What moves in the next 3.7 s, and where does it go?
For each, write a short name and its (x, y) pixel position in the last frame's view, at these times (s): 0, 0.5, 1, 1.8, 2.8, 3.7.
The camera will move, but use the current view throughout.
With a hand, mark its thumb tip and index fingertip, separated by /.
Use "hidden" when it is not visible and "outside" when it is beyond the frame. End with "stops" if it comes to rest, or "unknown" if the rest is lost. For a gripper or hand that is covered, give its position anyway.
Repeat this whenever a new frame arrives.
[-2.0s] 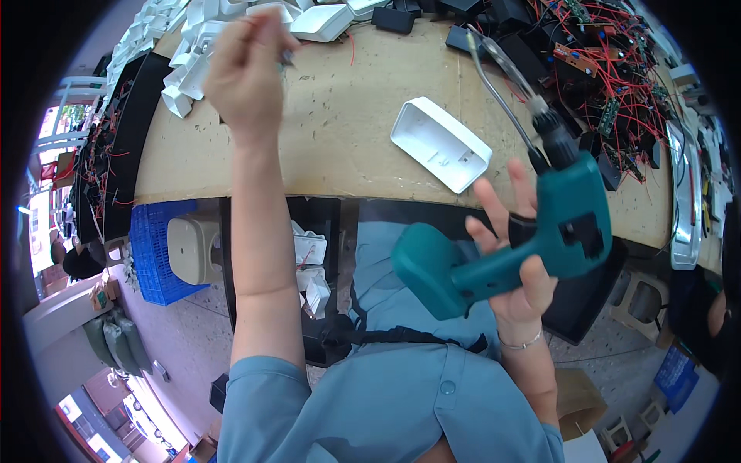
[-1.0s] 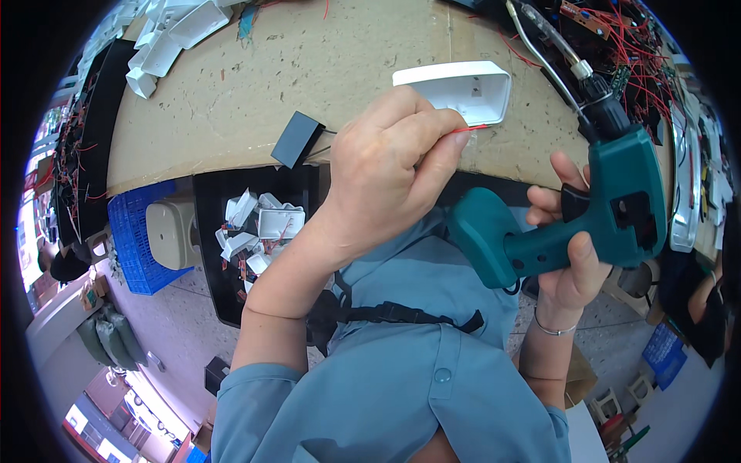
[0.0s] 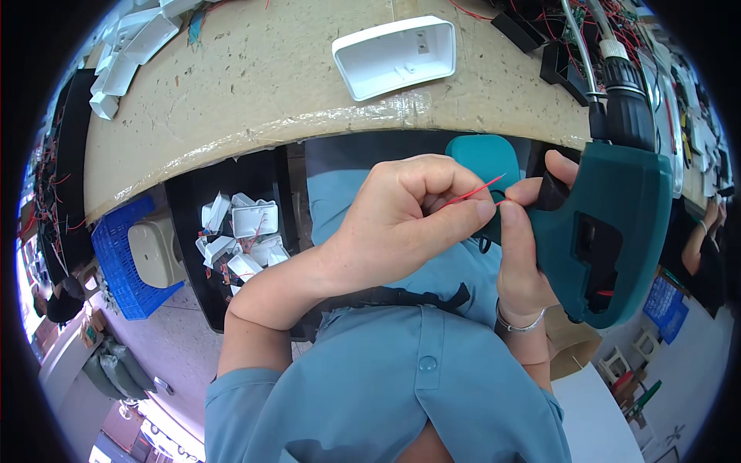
teal soldering gun: (608, 203) (628, 221) (580, 225) (549, 200) (547, 174) (548, 163)
white plastic housing: (395, 57) (395, 57) (410, 45) (419, 46) (422, 40) (421, 36)
black module with circuit board and red wires: (469, 193) (139, 160) (420, 72) (423, 43) (427, 38) (427, 36)
left hand: (479, 213)/(480, 215) (331, 83)/(334, 70) (407, 77)/(407, 64) (422, 43)/(415, 39) (421, 39)/(413, 35) (421, 53)/(412, 49)
right hand: (503, 206)/(559, 154) (547, 237)/(601, 177) (522, 266)/(549, 210) (497, 261)/(520, 199) (497, 236)/(519, 180) (501, 225)/(522, 171)

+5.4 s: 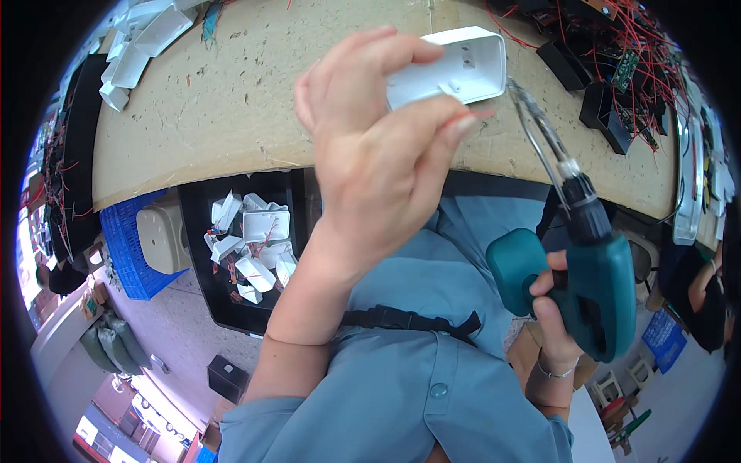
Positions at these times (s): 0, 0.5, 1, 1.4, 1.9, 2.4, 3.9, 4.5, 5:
teal soldering gun: (596, 266) (598, 266) (590, 224) (592, 213) (594, 202) (597, 200) (596, 202) (633, 257) (639, 249)
white plastic housing: (447, 67) (466, 64) (465, 61) (467, 61) (468, 61) (469, 61) hidden (468, 63) (468, 63)
black module with circuit board and red wires: (477, 115) (467, 56) (470, 59) (477, 64) (481, 76) (483, 77) hidden (474, 69) (474, 67)
left hand: (447, 121)/(445, 109) (469, 59)/(466, 55) (469, 61)/(464, 55) (470, 65)/(465, 56) (456, 72)/(452, 65) (452, 90)/(446, 83) unknown
right hand: (533, 304)/(558, 255) (539, 305)/(566, 257) (537, 280)/(562, 222) (542, 271)/(567, 211) (549, 266)/(570, 210) (550, 259)/(569, 224) (546, 272)/(567, 233) (576, 300)/(611, 234) (592, 301)/(608, 216)

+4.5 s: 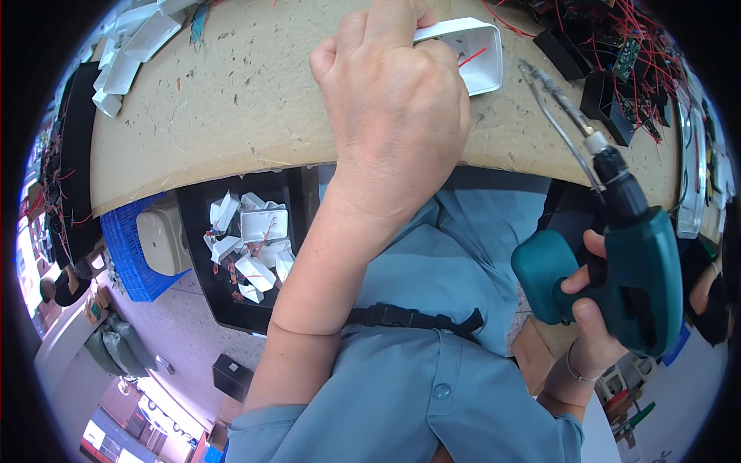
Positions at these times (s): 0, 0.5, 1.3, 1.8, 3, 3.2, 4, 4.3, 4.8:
teal soldering gun: (637, 255) (643, 246) (641, 210) (639, 206) (670, 210) (655, 260) (604, 213) (602, 204) (603, 201)
black module with circuit board and red wires: (468, 60) (469, 59) (467, 79) (472, 77) (451, 154) (451, 153) (457, 149) stops
left hand: (450, 74)/(443, 67) (451, 73)/(445, 66) (450, 84)/(440, 70) (455, 77)/(443, 74) (446, 80)/(446, 71) (441, 69)/(440, 61) (439, 67)/(437, 70) (438, 67)/(434, 68) (426, 67)/(422, 63)
right hand: (578, 299)/(614, 230) (594, 300)/(611, 211) (602, 274)/(597, 178) (603, 268)/(595, 172) (621, 269)/(622, 169) (599, 308)/(623, 223) (552, 270)/(572, 213) (551, 265)/(573, 209) (551, 262)/(571, 214)

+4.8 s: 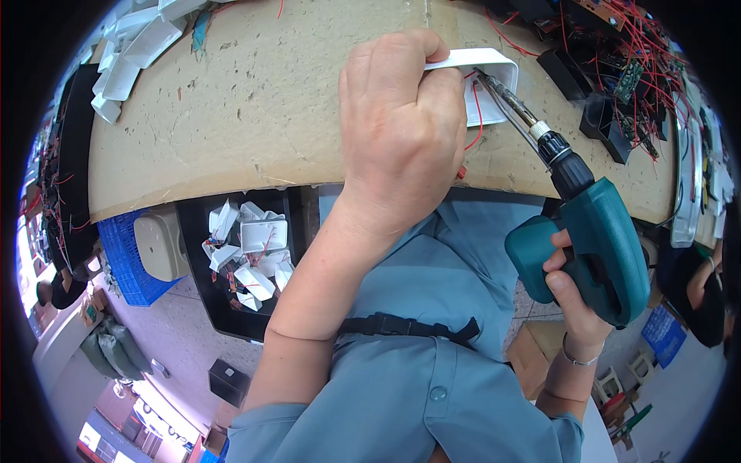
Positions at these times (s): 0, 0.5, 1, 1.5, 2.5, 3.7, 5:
teal soldering gun: (599, 220) (599, 221) (594, 221) (594, 226) (624, 278) (625, 257) (654, 294)
white plastic housing: (471, 84) (474, 86) (471, 84) (468, 84) (208, 242) hidden hidden
black module with circuit board and red wires: (462, 170) (463, 171) (462, 172) (461, 171) (222, 273) hidden hidden
white plastic housing: hidden hidden hidden hidden hidden (198, 57) (454, 96)
left hand: (433, 91)/(429, 88) (439, 92)/(433, 87) (448, 93)/(443, 88) (446, 92)/(441, 88) (203, 250)/(200, 244) (182, 61)/(180, 37) unknown
right hand: (546, 279)/(567, 231) (544, 281)/(569, 222) (540, 282)/(570, 216) (538, 288)/(569, 222) (566, 320)/(604, 245) (574, 301)/(604, 229) (611, 316)/(645, 266)

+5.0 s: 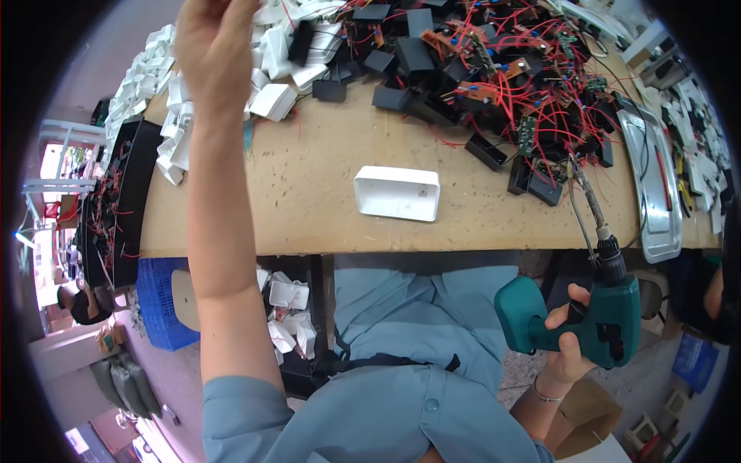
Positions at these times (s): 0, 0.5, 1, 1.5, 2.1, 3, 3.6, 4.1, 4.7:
teal soldering gun: (611, 307) (553, 253) (506, 214) (493, 222) (478, 224) (526, 337) (497, 315) (506, 339) (499, 308)
white plastic housing: (397, 193) (397, 193) (397, 193) (397, 193) (397, 193) (402, 189) (415, 187) (415, 188) (421, 183)
black module with circuit board and red wires: hidden (249, 217) (250, 221) (282, 228) (288, 228) (287, 229) (294, 227) (301, 228) (301, 228)
left hand: outside (310, 215)/(305, 186) (336, 223)/(337, 208) (377, 239)/(384, 233) (389, 241)/(395, 235) (395, 189)/(393, 184) (414, 181)/(410, 175) (411, 203)/(406, 199) (411, 189)/(405, 186)
right hand: (564, 337)/(600, 286) (514, 303)/(526, 233) (476, 259)/(486, 188) (459, 264)/(468, 198) (446, 271)/(447, 210) (470, 362)/(504, 315) (449, 337)/(463, 318) (454, 354)/(468, 332) (451, 332)/(463, 318)

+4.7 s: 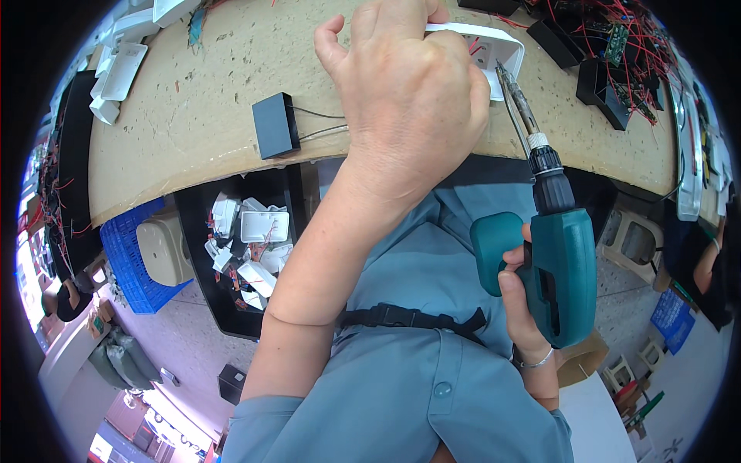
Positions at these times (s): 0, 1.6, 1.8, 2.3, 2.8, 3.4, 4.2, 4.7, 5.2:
teal soldering gun: (562, 243) (559, 216) (561, 217) (564, 218) (565, 221) (560, 215) (571, 251) (590, 274) (583, 280)
left hand: (464, 63)/(454, 59) (468, 64)/(454, 59) (466, 62)/(455, 54) (466, 62)/(452, 57) (465, 61)/(451, 55) (464, 61)/(449, 56) (466, 62)/(452, 57) (460, 34)/(452, 30) (467, 98)/(477, 86)
right hand: (499, 270)/(515, 252) (492, 257)/(518, 227) (495, 259)/(526, 226) (498, 261)/(523, 235) (493, 262)/(514, 241) (494, 254)/(516, 231) (501, 288)/(529, 237) (516, 295)/(547, 247) (516, 301)/(551, 251)

